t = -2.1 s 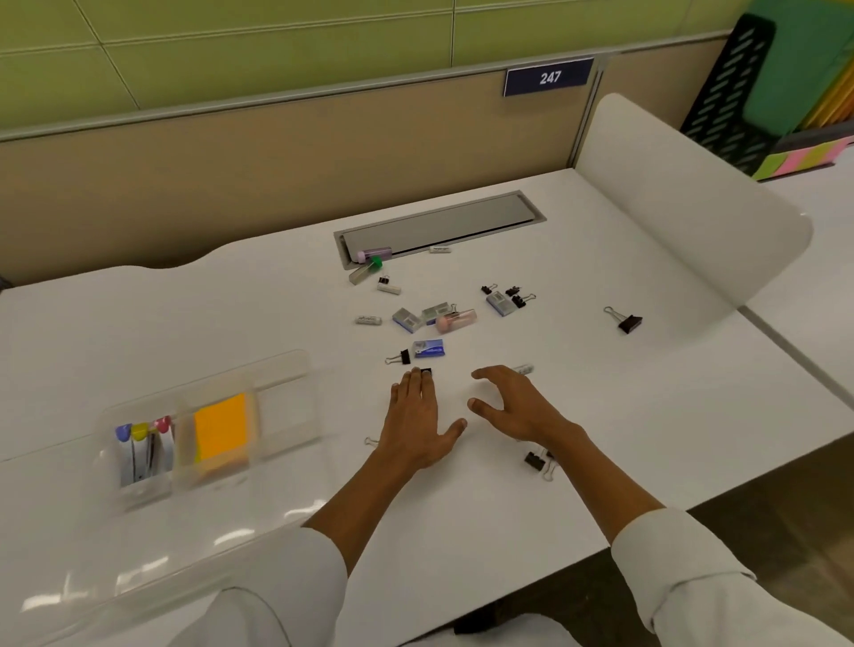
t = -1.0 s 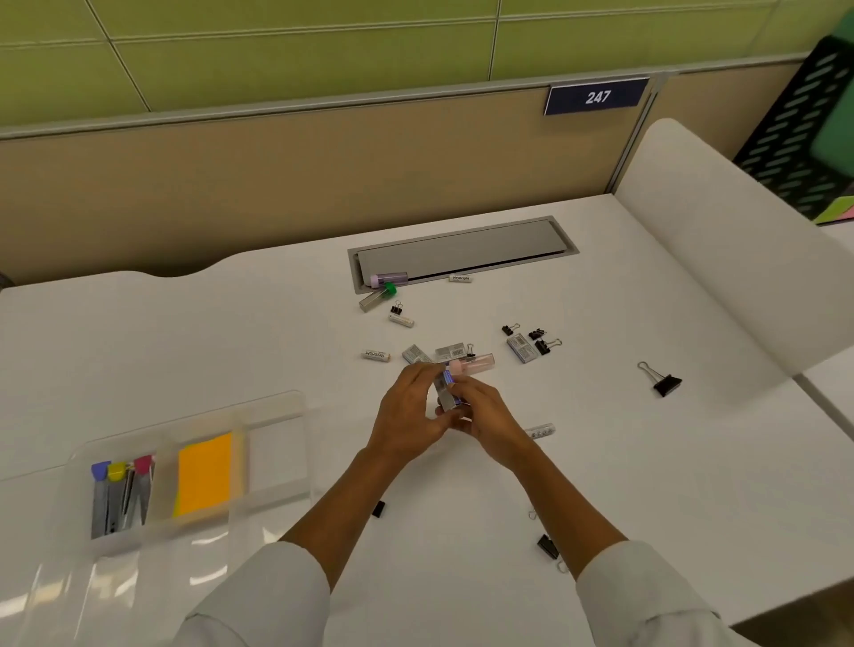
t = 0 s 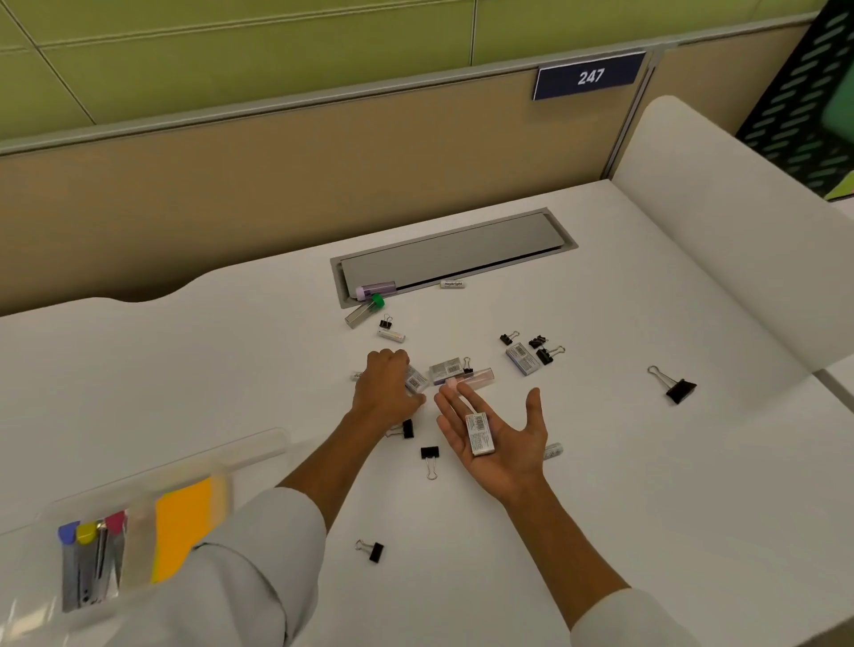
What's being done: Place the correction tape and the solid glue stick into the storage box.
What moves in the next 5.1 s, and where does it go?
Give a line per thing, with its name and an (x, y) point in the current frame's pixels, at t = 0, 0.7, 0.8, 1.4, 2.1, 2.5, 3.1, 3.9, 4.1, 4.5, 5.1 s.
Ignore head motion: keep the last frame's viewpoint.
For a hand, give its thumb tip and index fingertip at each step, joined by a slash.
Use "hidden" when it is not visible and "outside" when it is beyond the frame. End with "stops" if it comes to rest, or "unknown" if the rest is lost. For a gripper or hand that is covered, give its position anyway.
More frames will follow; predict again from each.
small blue and white box: (479, 434) (487, 447) (490, 452) (513, 445) (537, 463) (586, 451) (602, 444) (505, 495) (427, 505) hidden hidden
small blue and white box: (416, 380) (481, 424) (483, 427) (502, 426) (529, 438) (572, 434) (584, 429) hidden hidden hidden hidden
small blue and white box: (444, 370) (444, 370) (444, 370) (445, 378) (521, 423) (566, 422) (579, 416) hidden hidden hidden hidden
small blue and white box: (523, 358) (523, 358) (523, 358) (523, 358) (523, 358) (525, 357) (544, 363) (474, 447) (403, 454) (264, 475) hidden
left hand: (425, 395)/(406, 363) (485, 443)/(483, 392) (475, 421)/(472, 377) (438, 392)/(449, 358) (536, 429)/(527, 381) (533, 373)/(520, 344) (556, 385)/(549, 349) (454, 516)/(396, 418) (358, 552)/(275, 460) (298, 605)/(203, 518) (294, 617)/(201, 527)
right hand: (524, 386)/(453, 391) (501, 391)/(455, 391) (498, 395)/(457, 392) (529, 390)/(477, 394) (551, 404)/(510, 396) (603, 400)/(551, 392) (629, 389)/(562, 385) (475, 434)/(458, 427) (393, 447)/(379, 439) (229, 499)/(227, 486) (245, 497)/(239, 469)

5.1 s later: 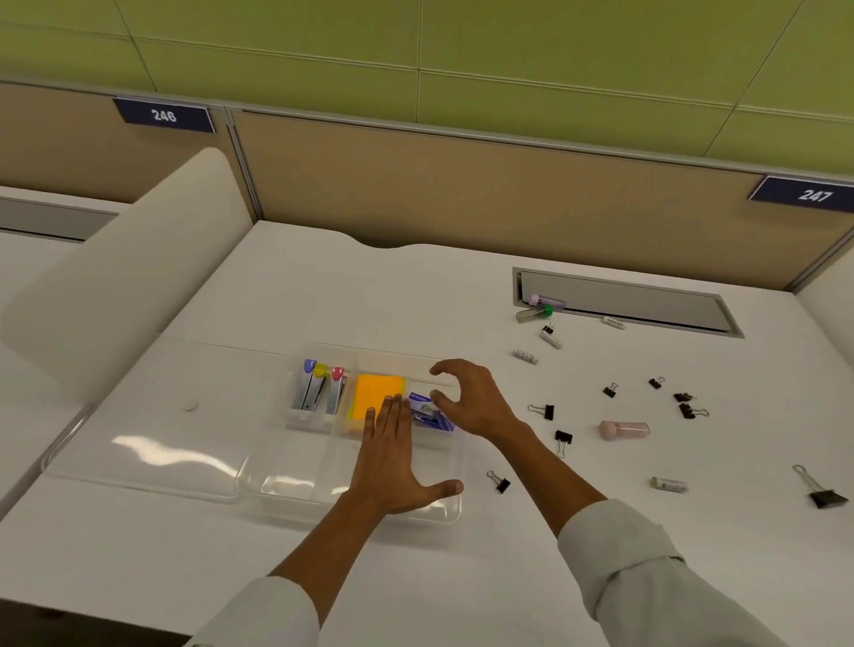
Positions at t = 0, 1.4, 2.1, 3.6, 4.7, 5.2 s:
pink-capped clear tube: (623, 430) (623, 430) (622, 422) (612, 399) (600, 397) (579, 422)
green-capped clear tube: (534, 313) (534, 313) (534, 313) (606, 388) (585, 385) (559, 408)
purple-capped clear tube: (547, 302) (547, 302) (547, 302) (547, 302) (570, 304) (598, 439)
left hand: (459, 480)/(404, 397) (610, 472)/(577, 406) (593, 428)/(586, 376) (624, 399)/(609, 385) (579, 302)/(569, 301) (639, 422)/(596, 423)
right hand: (436, 393)/(435, 373) (645, 458)/(645, 434) (635, 412)/(624, 397) (668, 377)/(606, 364) (659, 370)/(598, 357) (631, 401)/(580, 396)

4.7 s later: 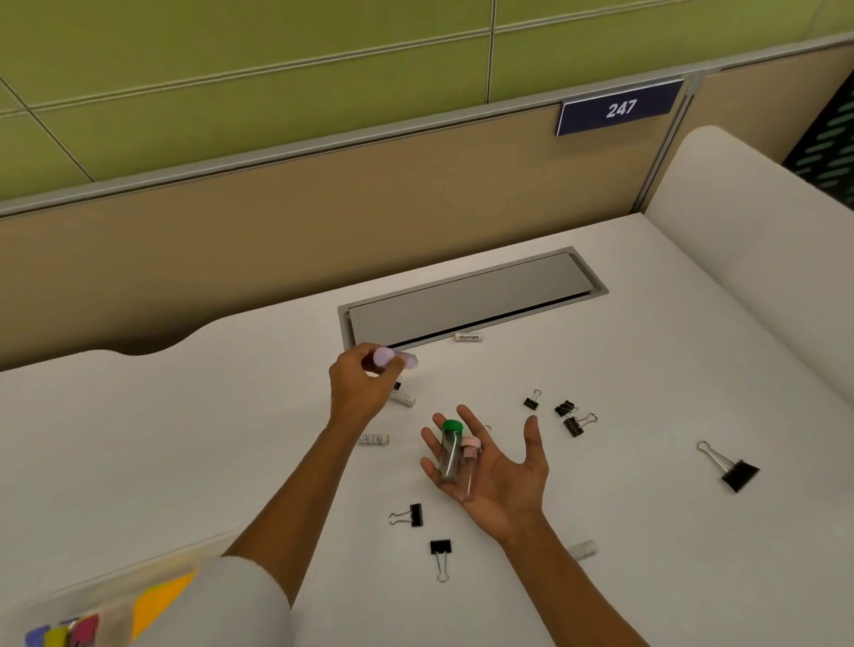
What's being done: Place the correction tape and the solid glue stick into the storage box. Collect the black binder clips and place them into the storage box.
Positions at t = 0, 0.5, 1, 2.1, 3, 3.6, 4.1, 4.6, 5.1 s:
pink-capped clear tube: (468, 466) (441, 540) outside hidden hidden outside stops
green-capped clear tube: (450, 451) (418, 523) (371, 632) outside outside stops
purple-capped clear tube: (394, 359) (462, 574) outside outside outside outside stops
left hand: (402, 354)/(393, 353) (500, 537)/(449, 560) outside/(290, 611) outside outside outside/(392, 640) outside outside outside
right hand: (516, 416)/(450, 412) (485, 500)/(433, 500) (370, 618)/(351, 582) outside outside (525, 625)/(472, 619) (544, 611)/(477, 613) outside/(591, 616) (751, 616)/(631, 586)

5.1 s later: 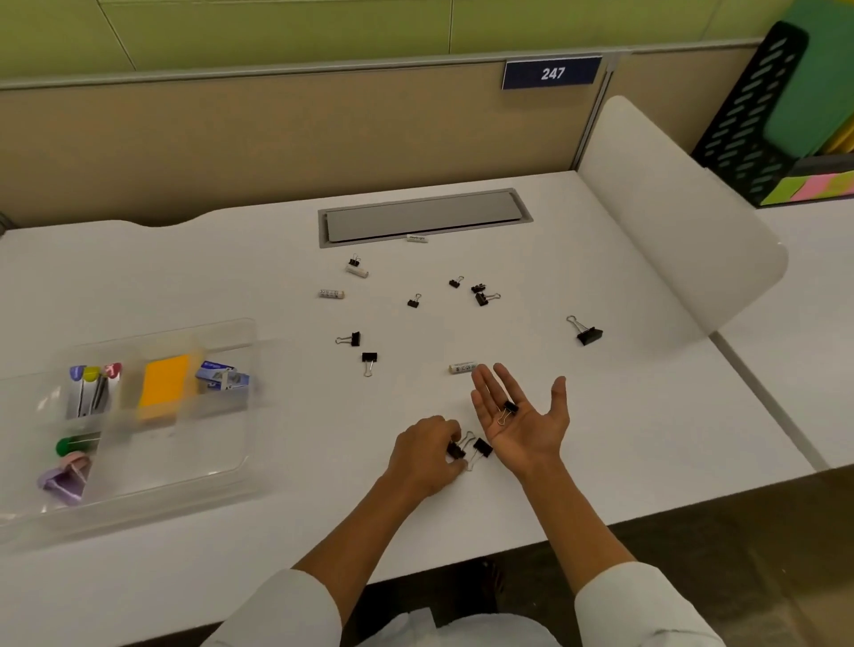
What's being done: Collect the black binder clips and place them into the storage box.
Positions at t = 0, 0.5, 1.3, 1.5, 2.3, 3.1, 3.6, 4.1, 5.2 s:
black binder clip: (455, 450) (489, 408) (516, 382) (527, 389) (511, 389) (503, 388) (545, 379) (632, 381) hidden
black binder clip: (482, 448) (482, 448) (482, 448) (484, 440) (495, 406) (489, 406) (524, 394) (608, 393) hidden
small black binder clip: (458, 426) (458, 426) (458, 426) (458, 426) (458, 426) (480, 382) hidden hidden hidden
large black binder clip: (587, 335) (587, 335) (587, 335) (587, 335) (587, 335) (587, 335) (587, 335) (597, 333) (481, 379)
bunch of black binder clips: hidden hidden (513, 391) (522, 394) (502, 401) (495, 401) (533, 392) (618, 391) (482, 380)
left hand: (468, 458)/(460, 438) (500, 409)/(491, 401) (486, 429)/(477, 411) (498, 442)/(489, 430) (469, 437)/(463, 401) (482, 388)/(483, 381) (531, 359)/(533, 355) (596, 338)/(602, 320) (434, 351)/(422, 333)
right hand: (549, 371)/(489, 371) (518, 362)/(478, 373) (519, 361)/(495, 370) (530, 365)/(514, 379) (509, 375)/(490, 372) (515, 375)/(477, 372) (559, 368)/(527, 361) (653, 365)/(605, 360) (488, 356)/(465, 352)

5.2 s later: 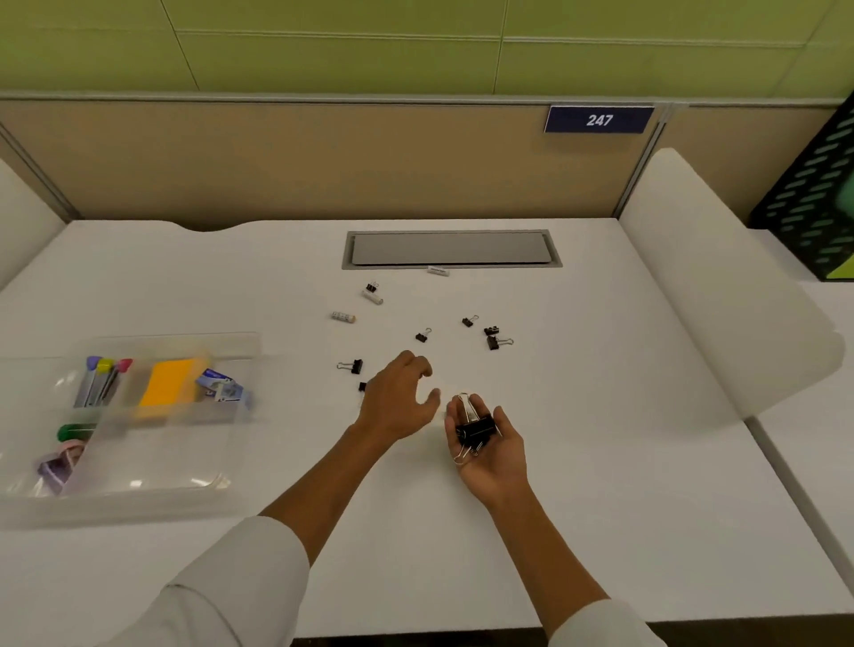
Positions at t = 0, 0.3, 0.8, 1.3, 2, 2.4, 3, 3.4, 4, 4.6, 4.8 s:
large black binder clip: (475, 431) (450, 431) (433, 423) (476, 400) hidden hidden hidden hidden hidden hidden hidden
black binder clip: (363, 387) (378, 385) (406, 382) hidden hidden hidden hidden hidden hidden hidden hidden
black binder clip: (355, 365) (355, 365) (355, 365) (355, 365) (355, 365) (355, 365) (355, 365) (355, 365) (357, 374) (406, 376) hidden
pair of black binder clips: (494, 337) (494, 337) (494, 337) (494, 337) (507, 346) (488, 335) (503, 387) hidden hidden hidden hidden
bunch of black binder clips: (475, 434) (450, 433) (432, 426) (475, 400) (547, 389) (544, 390) (507, 393) (457, 390) (406, 401) (414, 387) (430, 391)
left hand: (429, 394)/(420, 374) (375, 400)/(374, 383) (419, 393)/(414, 379) (465, 340)/(462, 331) (501, 350)/(500, 345) (502, 348)/(502, 340) (503, 377)/(496, 344) (366, 386)/(356, 359) (366, 376)/(364, 367) (424, 378)/(419, 352) (411, 335)/(409, 321)
right hand: (486, 408)/(462, 401) (457, 409)/(434, 397) (448, 399)/(416, 393) (486, 375)/(468, 367) (554, 363)/(540, 359) (552, 366)/(539, 359) (513, 364)/(498, 360) (463, 364)/(445, 361) (418, 376)/(398, 372) (429, 367)/(411, 364) (443, 364)/(427, 360)

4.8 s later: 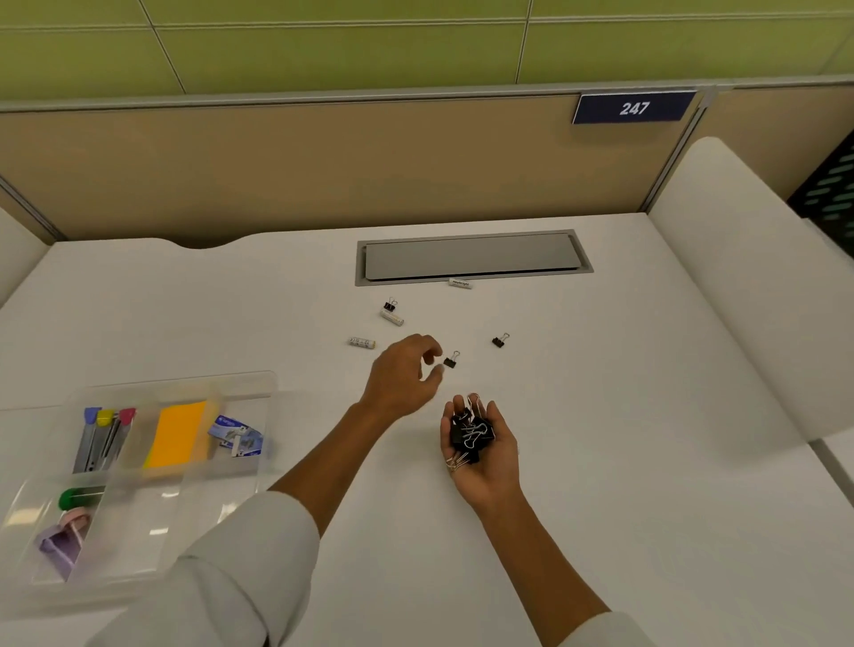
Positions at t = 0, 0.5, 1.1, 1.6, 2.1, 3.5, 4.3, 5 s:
small black binder clip: (499, 341) (499, 341) (499, 341) (498, 343) (524, 353) hidden hidden hidden
small black binder clip: (390, 306) (390, 306) (390, 306) (390, 306) (390, 306) (444, 298) hidden hidden
bunch of black binder clips: (470, 434) (510, 412) (525, 397) (548, 397) (536, 384) (481, 366) (395, 441) (172, 489)
left hand: (444, 370)/(440, 353) (454, 366)/(455, 361) (546, 410)/(546, 371) (509, 346)/(507, 331) (532, 359)/(532, 347) (458, 299)/(447, 290) (378, 462)/(330, 408) (133, 527)/(96, 467)
right hand: (482, 401)/(465, 399) (526, 383)/(504, 376) (532, 369)/(510, 363) (561, 368)/(545, 360) (544, 355)/(528, 349) (488, 337)/(474, 332) (396, 404)/(381, 405) (163, 448)/(151, 449)

